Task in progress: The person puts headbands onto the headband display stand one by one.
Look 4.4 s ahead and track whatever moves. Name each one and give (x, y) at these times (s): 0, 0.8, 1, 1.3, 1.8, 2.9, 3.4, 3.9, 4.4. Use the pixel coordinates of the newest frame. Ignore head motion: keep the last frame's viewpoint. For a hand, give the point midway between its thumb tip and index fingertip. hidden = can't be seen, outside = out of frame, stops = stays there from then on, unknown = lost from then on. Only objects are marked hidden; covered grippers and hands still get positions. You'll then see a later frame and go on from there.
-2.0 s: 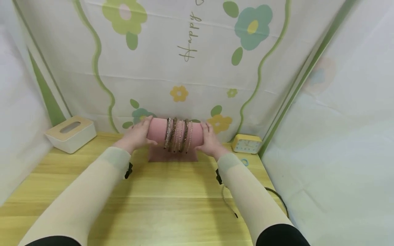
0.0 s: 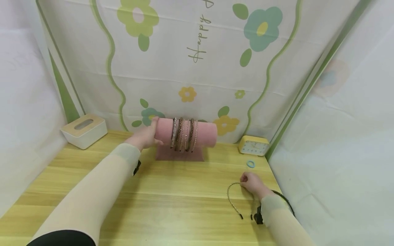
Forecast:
thin light beaded headband: (241, 197) (232, 192) (229, 190) (225, 175) (224, 152) (217, 134) (215, 134) (214, 135) (209, 135)
right hand: (242, 185) (234, 178) (232, 175) (230, 164) (229, 142) (220, 122) (216, 122) (214, 120) (209, 120)

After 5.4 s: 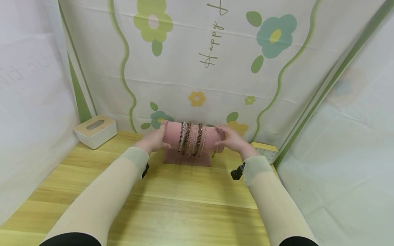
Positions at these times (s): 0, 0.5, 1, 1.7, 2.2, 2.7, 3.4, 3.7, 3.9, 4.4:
thin light beaded headband: (217, 140) (217, 140) (217, 140) (213, 140) (208, 139) stops
right hand: (216, 134) (215, 137) (215, 139) (211, 137) (207, 136) (205, 136) (213, 136) (235, 143) (251, 156) (275, 191)

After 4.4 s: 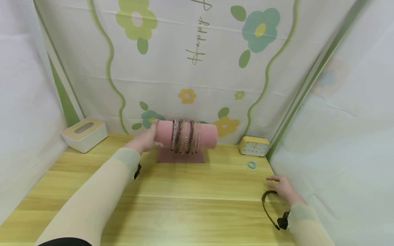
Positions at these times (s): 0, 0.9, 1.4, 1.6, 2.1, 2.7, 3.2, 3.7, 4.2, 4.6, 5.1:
dark brown toothed headband: (275, 208) (275, 208) (271, 202) (268, 197) (257, 176) (245, 156) (229, 145) (219, 138) (214, 135) (212, 135) (209, 136)
right hand: (268, 183) (274, 196) (274, 192) (274, 184) (268, 167) (255, 148) (239, 138) (228, 129) (220, 125) (217, 125) (211, 124)

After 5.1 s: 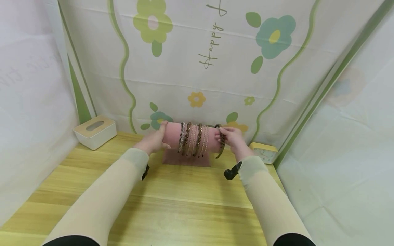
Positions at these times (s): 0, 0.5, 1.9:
right hand: (220, 128) (218, 131) (215, 135)

